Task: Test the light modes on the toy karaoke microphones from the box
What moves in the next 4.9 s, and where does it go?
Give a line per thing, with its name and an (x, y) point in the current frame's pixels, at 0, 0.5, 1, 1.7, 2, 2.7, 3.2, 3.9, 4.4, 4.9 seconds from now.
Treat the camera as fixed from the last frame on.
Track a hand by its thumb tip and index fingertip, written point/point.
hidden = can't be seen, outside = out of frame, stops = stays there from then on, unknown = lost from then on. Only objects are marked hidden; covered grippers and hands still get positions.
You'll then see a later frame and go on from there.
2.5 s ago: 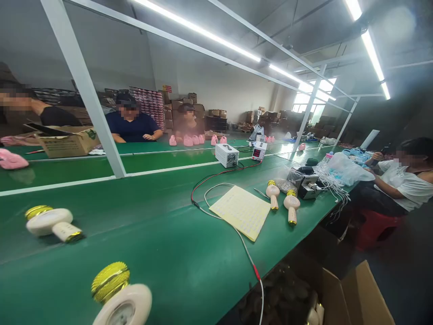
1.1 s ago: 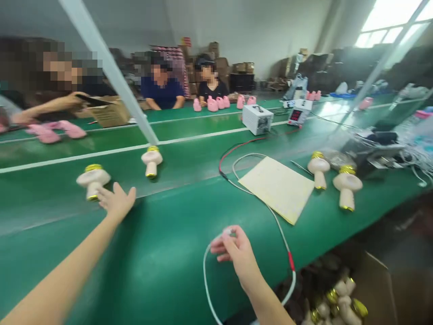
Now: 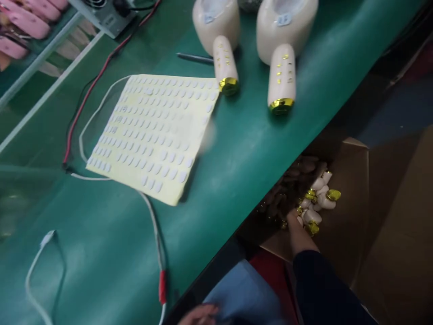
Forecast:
cream and gold toy microphone: hidden hidden (292, 226) (260, 279) outside outside outside outside hidden hidden
cream and gold toy microphone: hidden hidden hidden (313, 219) (327, 233) outside outside hidden hidden hidden

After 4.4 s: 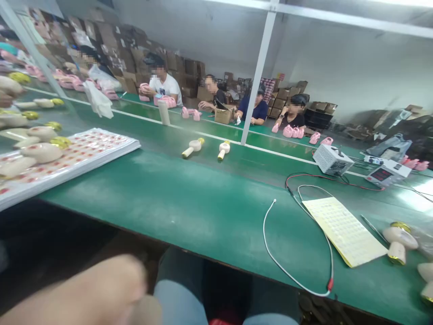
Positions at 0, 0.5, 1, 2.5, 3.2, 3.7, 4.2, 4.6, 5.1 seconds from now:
cream and gold toy microphone: (231, 238) (235, 240) (239, 242) (240, 256) (242, 256) (240, 249) (236, 233) (239, 236) (243, 246)
cream and gold toy microphone: (296, 242) (329, 232) (275, 252) (271, 264) (273, 266) (281, 253) (282, 246) (281, 249) (270, 257)

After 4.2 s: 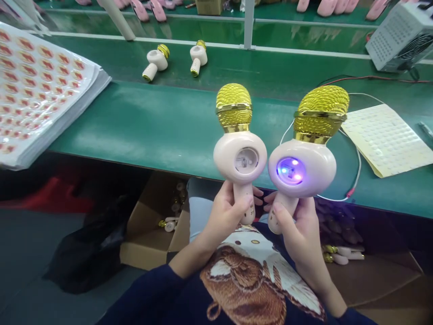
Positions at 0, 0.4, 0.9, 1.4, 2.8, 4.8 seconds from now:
cream and gold toy microphone: (240, 161) (244, 164) (251, 173) (247, 174) (239, 175) (260, 241)
cream and gold toy microphone: (302, 169) (302, 172) (285, 181) (283, 178) (268, 177) (269, 178)
left hand: (253, 195)/(250, 186) (250, 196)/(249, 188) (251, 182)/(262, 187) (245, 183)/(256, 190) (249, 185)/(247, 189) (256, 233)/(258, 225)
right hand: (273, 204)/(280, 191) (281, 205)/(279, 196) (287, 186)/(276, 187) (283, 195)/(269, 193) (268, 186)/(257, 190) (267, 192)/(259, 192)

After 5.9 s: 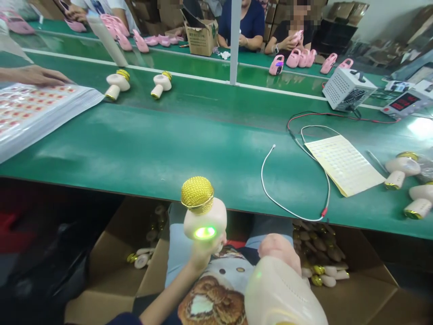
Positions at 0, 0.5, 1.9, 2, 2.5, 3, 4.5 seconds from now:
cream and gold toy microphone: (204, 219) (211, 212) (218, 203) (218, 204) (226, 207) stops
cream and gold toy microphone: (281, 293) hidden (242, 193) (242, 193) (248, 212) stops
left hand: (225, 234)/(222, 240) (229, 229)/(225, 236) (220, 218)/(221, 217) (220, 219)/(222, 216) (228, 223)/(232, 221) (228, 222)/(231, 222) (230, 238)/(228, 229)

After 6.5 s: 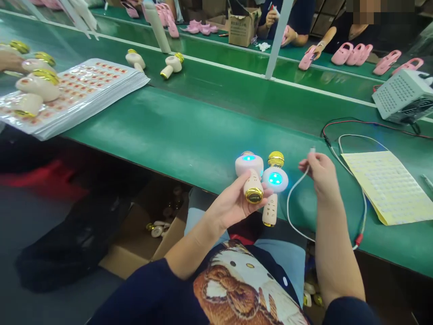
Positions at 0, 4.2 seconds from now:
cream and gold toy microphone: (250, 173) (297, 81)
white charging cable: (298, 230) (351, 251)
left hand: (249, 174)/(263, 178) (267, 170)/(256, 178)
right hand: (313, 157)/(306, 162) (293, 214)/(278, 222)

